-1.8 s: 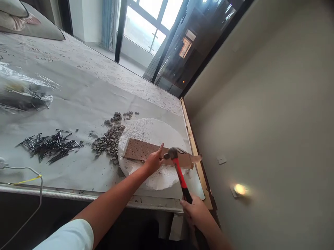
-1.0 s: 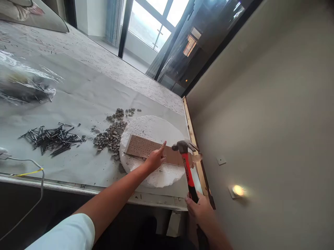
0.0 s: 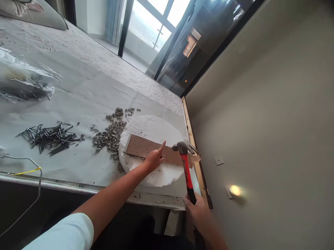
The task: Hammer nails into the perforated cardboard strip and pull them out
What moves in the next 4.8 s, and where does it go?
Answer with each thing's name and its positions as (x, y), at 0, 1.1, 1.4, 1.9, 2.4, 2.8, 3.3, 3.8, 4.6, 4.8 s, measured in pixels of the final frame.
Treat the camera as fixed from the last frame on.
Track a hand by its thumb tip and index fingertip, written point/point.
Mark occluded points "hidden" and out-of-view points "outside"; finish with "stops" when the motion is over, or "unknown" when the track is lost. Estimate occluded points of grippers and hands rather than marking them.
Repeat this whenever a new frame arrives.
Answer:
claw hammer with red and black handle: (187, 174) (184, 176) (181, 164) (178, 151) (175, 153) stops
left hand: (162, 159)/(164, 142) (158, 146)/(155, 132) (148, 148)/(146, 131) (138, 155)/(143, 146) (142, 157)/(144, 158) (152, 162)/(150, 166) (157, 163)/(154, 172) stops

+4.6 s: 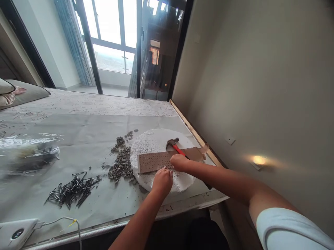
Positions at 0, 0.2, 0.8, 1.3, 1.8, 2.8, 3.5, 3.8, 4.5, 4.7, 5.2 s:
left hand: (172, 172)/(173, 177) (172, 172)/(173, 177) (170, 171)/(171, 177) (171, 171)/(171, 177) (165, 166)/(169, 164) (166, 174)/(169, 172) (166, 168)/(169, 165) (163, 166)/(166, 165) (165, 173)/(165, 171) stops
right hand: (175, 166)/(174, 165) (175, 166)/(174, 164) (175, 165)/(175, 166) (178, 166)/(177, 167) (172, 162)/(173, 163) (177, 166)/(175, 168) (173, 160)/(172, 162) (168, 162)/(166, 162) (175, 166)/(175, 167) (175, 165)/(174, 167) (172, 157)/(173, 158)

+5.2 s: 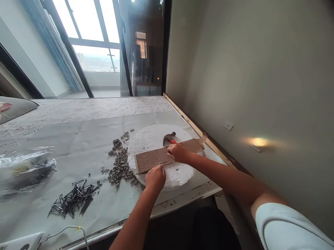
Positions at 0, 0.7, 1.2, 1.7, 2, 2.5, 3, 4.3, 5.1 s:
small bunch of metal nails: hidden (154, 167) (153, 168) (153, 167) (153, 169) (148, 166) (148, 168) stops
left hand: (161, 170)/(163, 169) (154, 166)/(156, 160) (153, 165)/(154, 161) (153, 165)/(154, 161) (153, 165)/(154, 160) (149, 163)/(150, 160) (148, 163)/(148, 161) stops
right hand: (168, 154)/(170, 154) (170, 160)/(171, 162) (172, 160)/(172, 162) (168, 159)/(169, 160) (167, 154)/(166, 155) (165, 157)/(166, 160) (169, 163)/(169, 165) (160, 159)/(161, 161) (165, 162)/(165, 164)

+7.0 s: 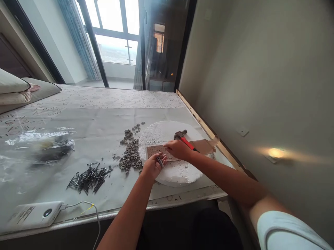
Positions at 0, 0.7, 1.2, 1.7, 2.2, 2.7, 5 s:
claw hammer with red and black handle: (189, 145) (189, 145) (189, 145) (189, 145) (189, 145) (189, 145) (232, 137)
perforated brown cardboard strip: (175, 151) (175, 151) (175, 151) (175, 151) (175, 151) (175, 151) (180, 147)
left hand: (159, 156)/(161, 153) (157, 155)/(157, 152) (157, 155)/(158, 151) (156, 155)/(156, 152) (156, 155)/(156, 151) (159, 154)/(159, 151) (153, 147)/(149, 151)
right hand: (166, 151)/(165, 153) (173, 157)/(173, 158) (166, 148)/(165, 150) (170, 157)/(170, 160) (171, 158)/(170, 160) (166, 152)/(167, 154) (214, 158)/(216, 161)

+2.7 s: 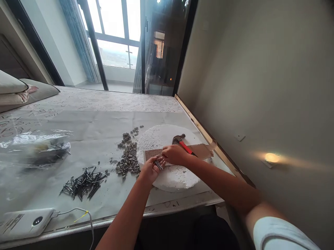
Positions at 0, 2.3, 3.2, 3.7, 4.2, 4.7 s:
claw hammer with red and black handle: (188, 149) (266, 142) (252, 145) (228, 150) (191, 133) (213, 164)
perforated brown cardboard strip: (175, 154) (179, 151) (170, 153) (166, 154) stops
left hand: (157, 158)/(158, 155) (152, 151)/(148, 154) unknown
right hand: (165, 156)/(165, 158) (213, 163)/(215, 166) (207, 167)/(209, 168) (199, 172)/(201, 173) (188, 163)/(190, 165) (194, 180)/(194, 180)

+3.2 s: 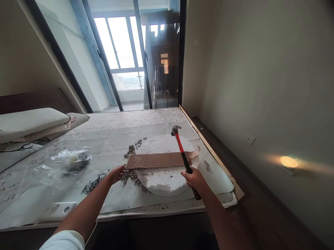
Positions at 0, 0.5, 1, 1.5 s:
claw hammer with red and black handle: (182, 152) (175, 156) (169, 150) (167, 160)
right hand: (180, 172)/(186, 173) (175, 177)/(179, 177) (171, 169)/(173, 171) (170, 183)/(171, 183)

